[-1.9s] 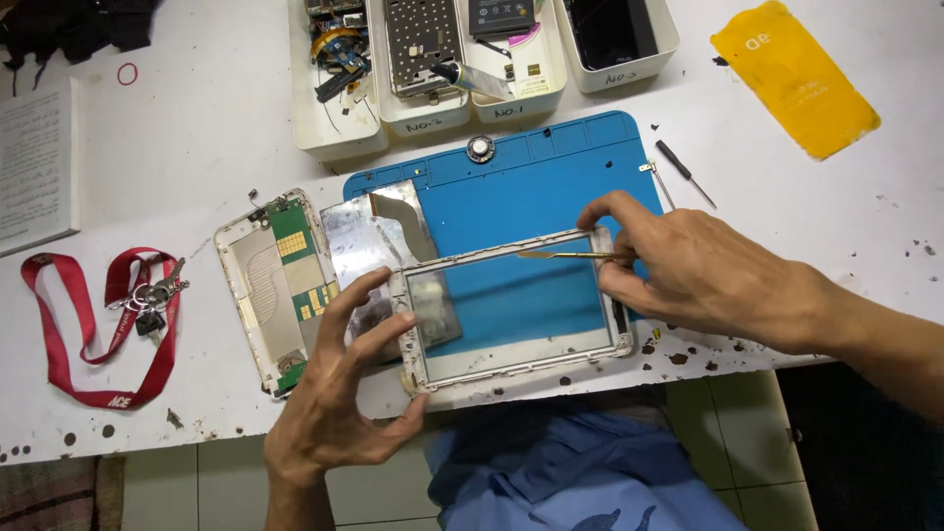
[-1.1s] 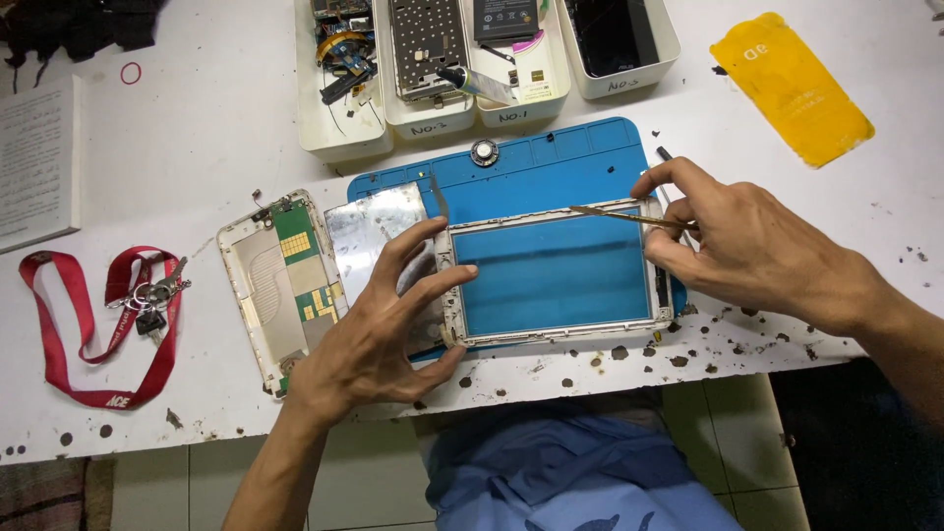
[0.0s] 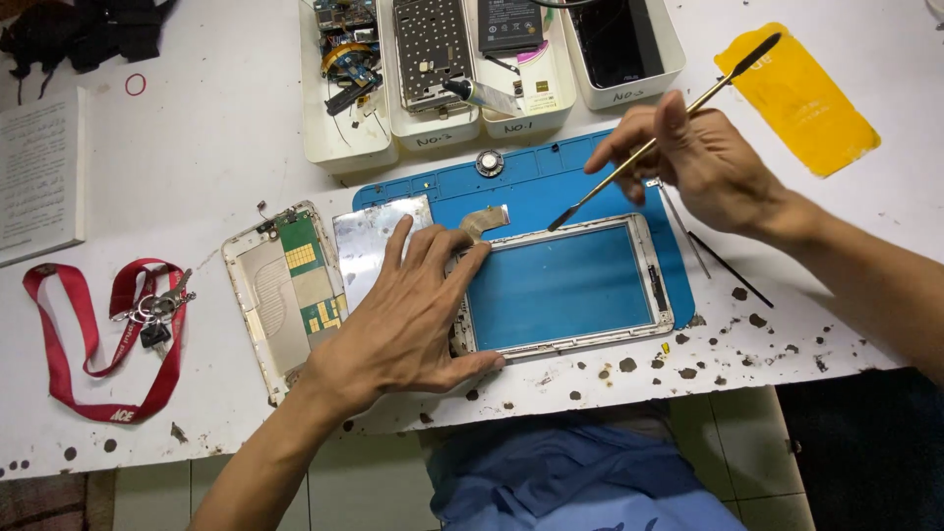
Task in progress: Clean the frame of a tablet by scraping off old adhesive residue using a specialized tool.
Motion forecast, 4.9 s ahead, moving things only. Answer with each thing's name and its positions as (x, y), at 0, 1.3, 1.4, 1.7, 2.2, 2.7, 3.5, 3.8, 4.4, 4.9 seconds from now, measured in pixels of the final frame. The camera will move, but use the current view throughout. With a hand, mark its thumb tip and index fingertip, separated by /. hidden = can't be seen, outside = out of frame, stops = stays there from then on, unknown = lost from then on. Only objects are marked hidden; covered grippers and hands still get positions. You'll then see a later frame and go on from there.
gold metal scraper tool: (661, 136) (597, 173) (592, 175) (600, 179) stops
left hand: (506, 362)/(489, 244) (499, 355)/(480, 246) (502, 357)/(477, 258) stops
right hand: (667, 105)/(592, 172) (571, 188)/(556, 191) (567, 189)/(554, 194) (574, 191)/(562, 198) stops

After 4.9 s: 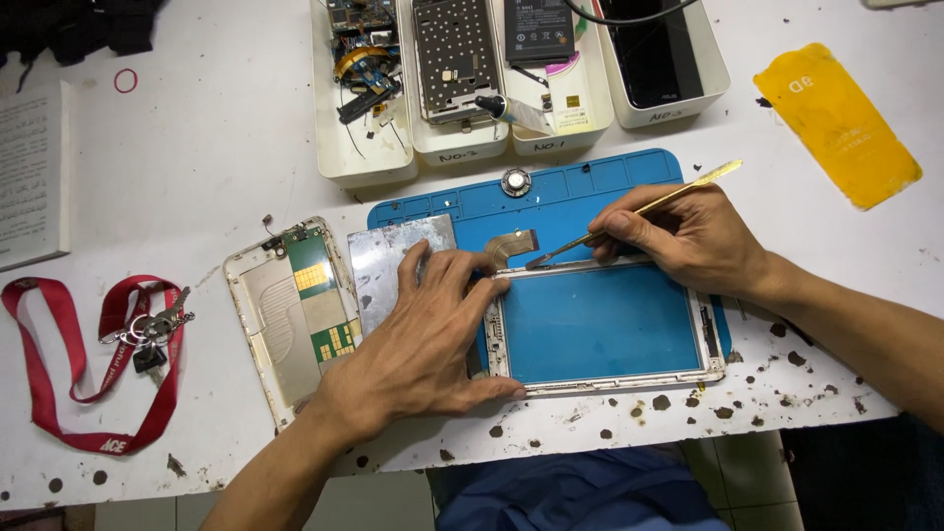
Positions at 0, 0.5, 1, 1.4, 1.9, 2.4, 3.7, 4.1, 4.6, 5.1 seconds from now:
right hand: (608, 224)/(590, 232) (609, 223)/(588, 231) (606, 232)/(586, 235) (608, 227)/(590, 235) (608, 231)/(588, 234) (607, 236)/(587, 236) (602, 240)/(583, 237) (606, 236)/(584, 237) (605, 243)/(585, 238) (615, 213)/(595, 221)

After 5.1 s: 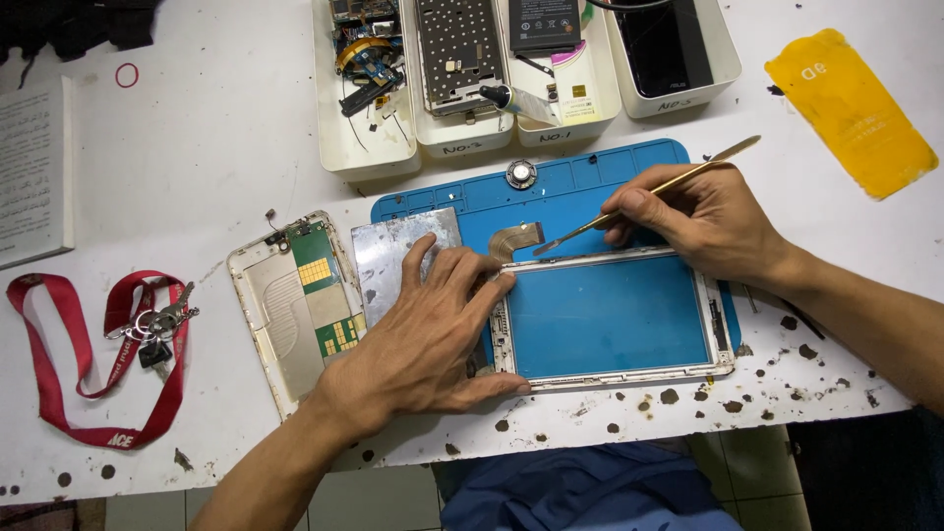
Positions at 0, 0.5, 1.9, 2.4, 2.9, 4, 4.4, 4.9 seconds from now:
gold metal scraper tool: (649, 195) (648, 205) (645, 201) (651, 193) (647, 206) (643, 212) stops
left hand: (530, 392)/(511, 281) (532, 393)/(510, 282) (532, 393)/(510, 282) (531, 393)/(511, 282) (513, 355)/(510, 281) (509, 367)/(510, 285) stops
right hand: (623, 203)/(602, 211) (618, 215)/(600, 224) (617, 213)/(598, 220) (622, 206)/(603, 214) (616, 218)/(597, 225) (612, 225)/(591, 229) stops

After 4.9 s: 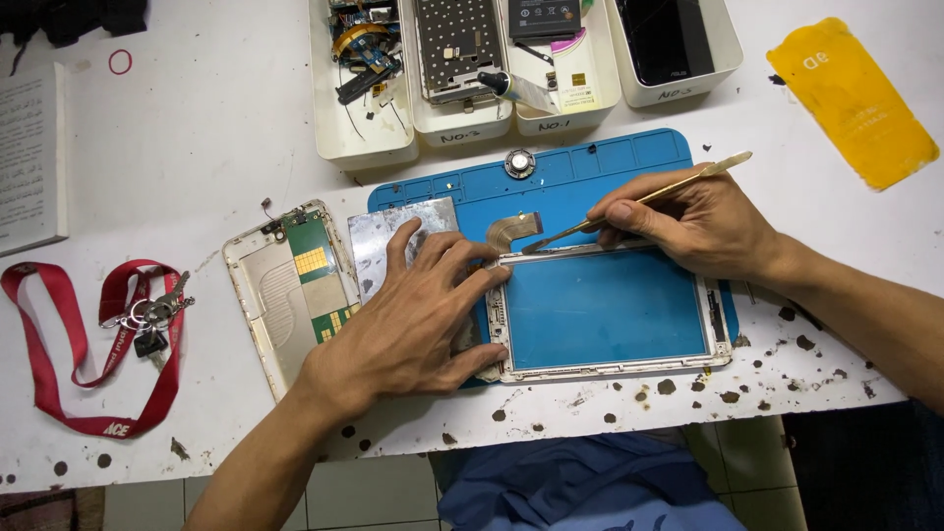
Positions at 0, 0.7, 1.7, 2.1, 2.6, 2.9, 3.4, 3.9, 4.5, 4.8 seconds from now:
gold metal scraper tool: (639, 202) (637, 205) (634, 205) (634, 207) (634, 215) (630, 220) (622, 225) (629, 215) stops
right hand: (610, 216)/(588, 218) (608, 220)/(586, 219) (607, 217)/(584, 217) (602, 223)/(581, 219) (603, 228)/(581, 221) (599, 234)/(578, 226) (594, 242)/(573, 229) (599, 230)/(579, 220) stops

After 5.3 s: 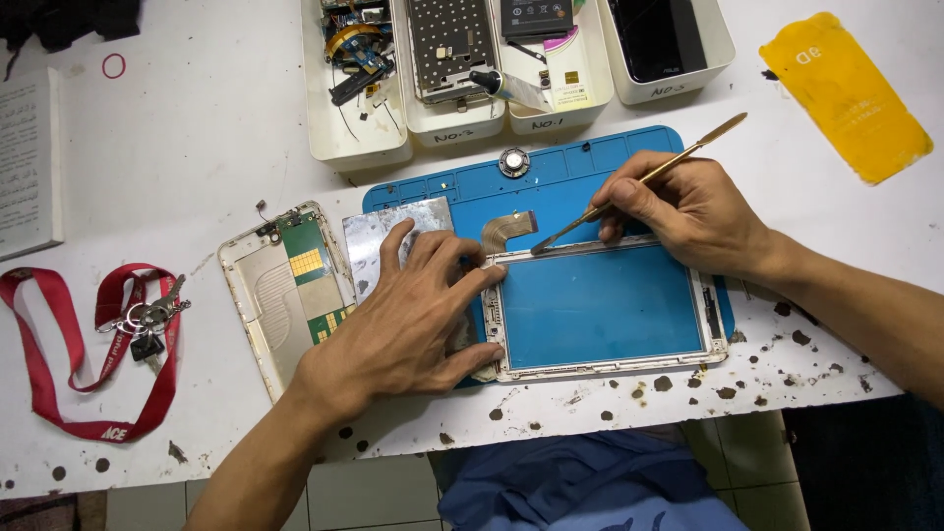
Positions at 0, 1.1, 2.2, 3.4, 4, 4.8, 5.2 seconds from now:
gold metal scraper tool: (640, 181) (636, 187) (638, 186) (638, 189) (636, 195) stops
right hand: (613, 193)/(593, 204) (610, 199)/(587, 209) (610, 195)/(590, 205) (609, 199)/(589, 209) (607, 205)/(586, 213) stops

